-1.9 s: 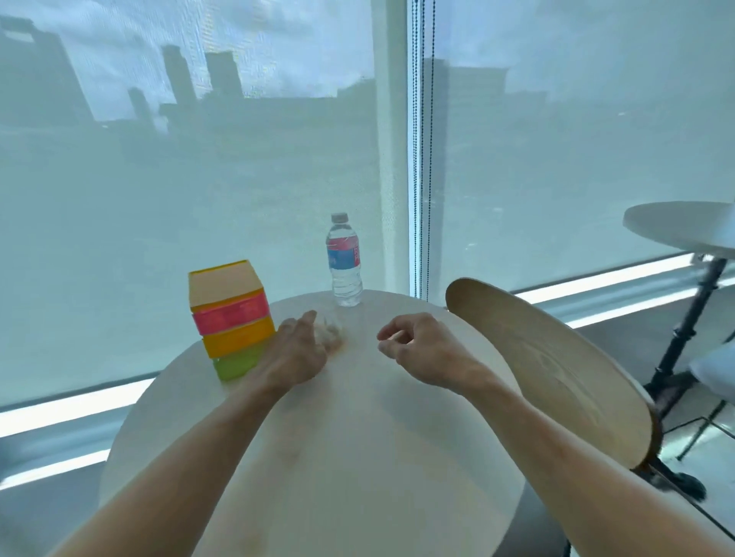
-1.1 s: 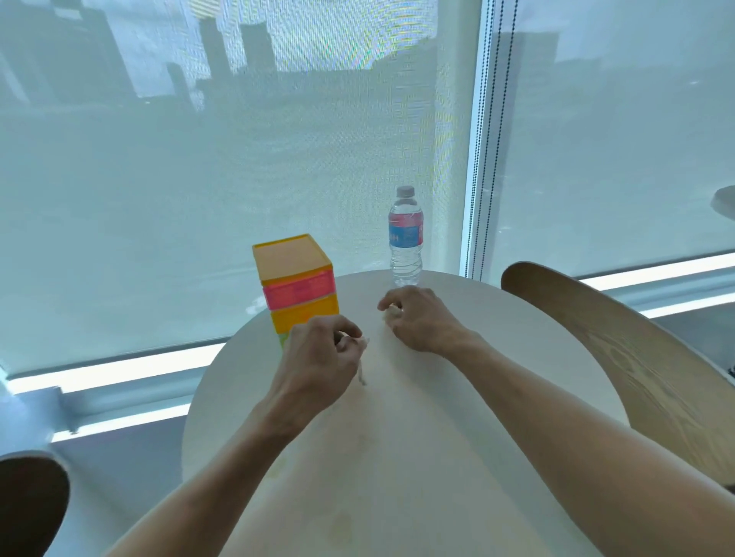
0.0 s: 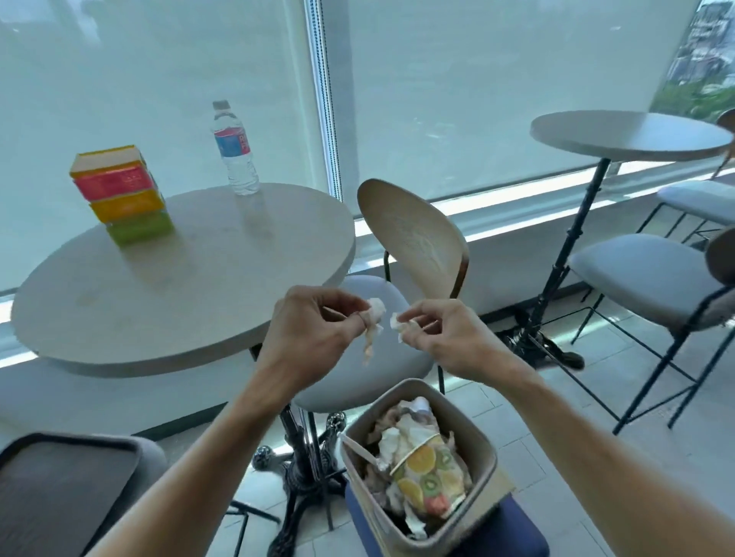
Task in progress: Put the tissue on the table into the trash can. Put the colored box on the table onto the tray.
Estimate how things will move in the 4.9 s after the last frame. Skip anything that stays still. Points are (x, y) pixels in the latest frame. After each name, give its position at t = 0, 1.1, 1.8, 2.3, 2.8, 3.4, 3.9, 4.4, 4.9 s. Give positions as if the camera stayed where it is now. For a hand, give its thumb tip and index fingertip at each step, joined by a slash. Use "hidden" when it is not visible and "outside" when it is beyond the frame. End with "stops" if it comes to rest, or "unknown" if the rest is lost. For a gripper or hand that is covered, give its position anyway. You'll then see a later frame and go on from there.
multicolored plastic drawer box: (122, 194) (122, 194) (122, 194) (122, 194) (122, 194) (112, 192) outside outside outside
left hand: (373, 313)/(373, 312) (319, 374)/(326, 362) (68, 295)/(68, 289) (68, 207)/(69, 204) (61, 154)/(88, 174) (60, 161)/(98, 186) outside outside outside
right hand: (400, 327)/(394, 323) (339, 326)/(328, 322) (141, 260)/(140, 263) (130, 170)/(167, 198) (125, 139)/(152, 184) (114, 161)/(135, 195) outside outside outside

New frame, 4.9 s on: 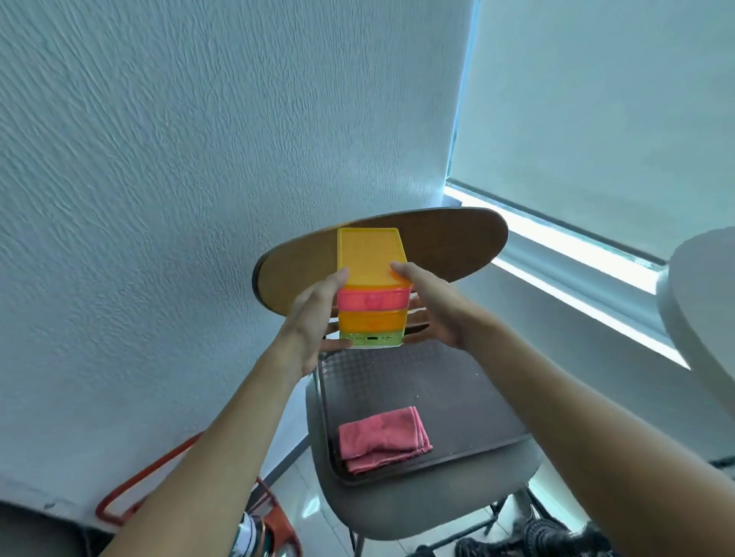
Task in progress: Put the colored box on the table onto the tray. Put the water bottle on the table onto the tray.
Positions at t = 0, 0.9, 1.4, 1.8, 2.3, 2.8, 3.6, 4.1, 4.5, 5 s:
multicolored plastic drawer box: (373, 287) (344, 365) (342, 361) (341, 353) (344, 350) (345, 351) (351, 349) stops
left hand: (347, 267)/(361, 282) (329, 374)/(331, 366) (334, 375)/(335, 371) (329, 363)/(331, 360) (333, 363)/(333, 363) (335, 362)/(330, 365) (371, 333)/(374, 332) (656, 251)/(661, 246) outside outside
right hand: (394, 264)/(384, 289) (357, 363)/(352, 367) (359, 365)/(369, 373) (356, 359)/(360, 369) (362, 357)/(355, 363) (360, 349)/(367, 363) (414, 325)/(412, 327) (676, 263)/(666, 260) outside outside

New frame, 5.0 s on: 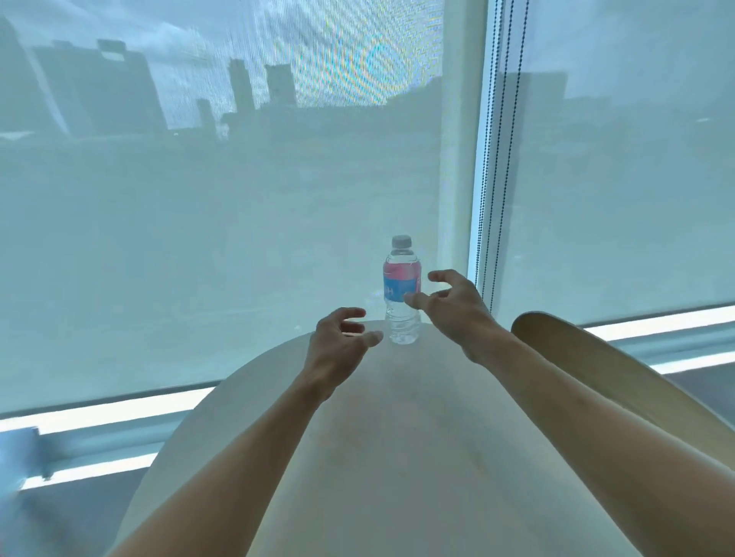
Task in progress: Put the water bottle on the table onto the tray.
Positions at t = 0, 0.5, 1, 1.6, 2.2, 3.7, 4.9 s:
water bottle with pink and blue label: (402, 289) (400, 287) (361, 296) (39, 405) outside outside outside
left hand: (381, 330)/(368, 311) (413, 325)/(396, 298) (376, 334)/(361, 307) (98, 457)/(72, 402) outside outside outside
right hand: (404, 291)/(425, 273) (382, 293)/(398, 277) (343, 302)/(357, 286) outside/(43, 371) unknown

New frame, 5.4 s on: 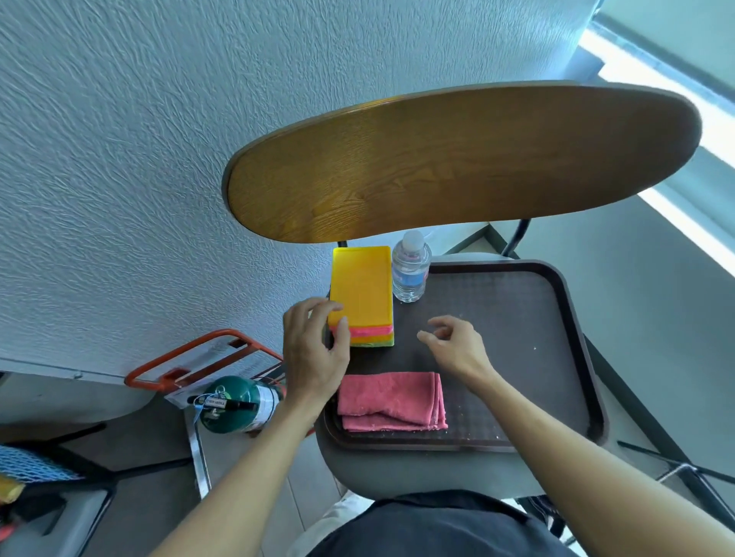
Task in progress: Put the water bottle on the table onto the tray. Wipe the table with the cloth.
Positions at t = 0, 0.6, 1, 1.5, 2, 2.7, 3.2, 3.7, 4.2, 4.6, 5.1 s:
pink cloth: (392, 401) (388, 402) (391, 400) (493, 376) hidden hidden hidden hidden hidden hidden hidden
left hand: (342, 318)/(339, 308) (362, 395)/(342, 369) (367, 391)/(356, 386) (440, 341)/(439, 323) unknown
right hand: (420, 333)/(430, 323) (418, 402)/(440, 397) (427, 404)/(429, 404) (554, 397)/(567, 384) unknown

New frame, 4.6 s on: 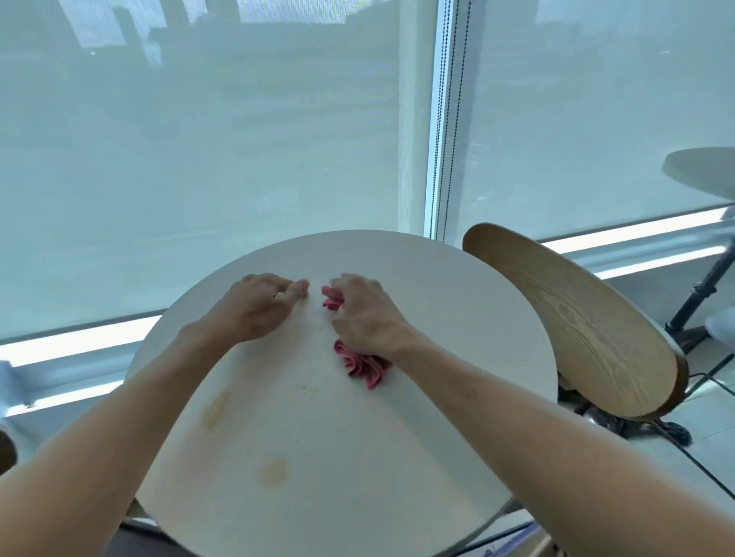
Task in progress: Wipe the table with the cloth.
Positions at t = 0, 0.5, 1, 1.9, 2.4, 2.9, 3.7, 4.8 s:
pink cloth: (355, 339) (440, 283) (344, 326) (378, 241) (288, 253) (231, 303) (395, 273) (413, 283)
left hand: (304, 280)/(303, 301) (308, 283)/(313, 286) (290, 287)/(293, 310) (268, 290)/(275, 308) (249, 294)/(255, 288) (200, 345)/(204, 367) (195, 386)/(199, 358) (209, 420)/(215, 369)
right hand: (343, 305)/(331, 304) (439, 258)/(434, 253) (326, 295)/(310, 287) (369, 236)/(372, 228) (272, 250)/(266, 251) (236, 294)/(194, 304) (396, 254)/(366, 253) (424, 265)/(396, 248)

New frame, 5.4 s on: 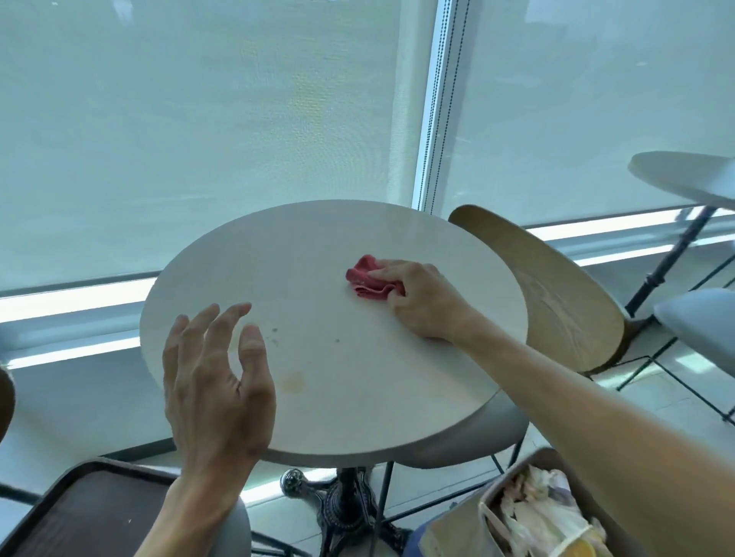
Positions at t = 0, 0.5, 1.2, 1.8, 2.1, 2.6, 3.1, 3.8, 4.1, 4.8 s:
pink cloth: (378, 281) (386, 324) (387, 341) (305, 335) (377, 289) (251, 277) (233, 331) (250, 464) (241, 511) (305, 365)
left hand: (243, 331)/(246, 300) (238, 344)/(248, 314) (229, 357)/(246, 320) (168, 390)/(185, 333) (146, 452)/(167, 425) (283, 481)/(340, 497) (311, 474)/(371, 485) (301, 465)/(366, 484) (295, 466)/(351, 466) (309, 484)/(363, 479)
right hand: (400, 293)/(360, 276) (397, 306)/(357, 278) (393, 365)/(376, 317) (320, 321)/(296, 283) (383, 272)/(361, 248) (254, 266)/(213, 258) (247, 319)/(182, 334) (286, 426)/(224, 443) (296, 446)/(223, 470) (335, 378)/(292, 348)

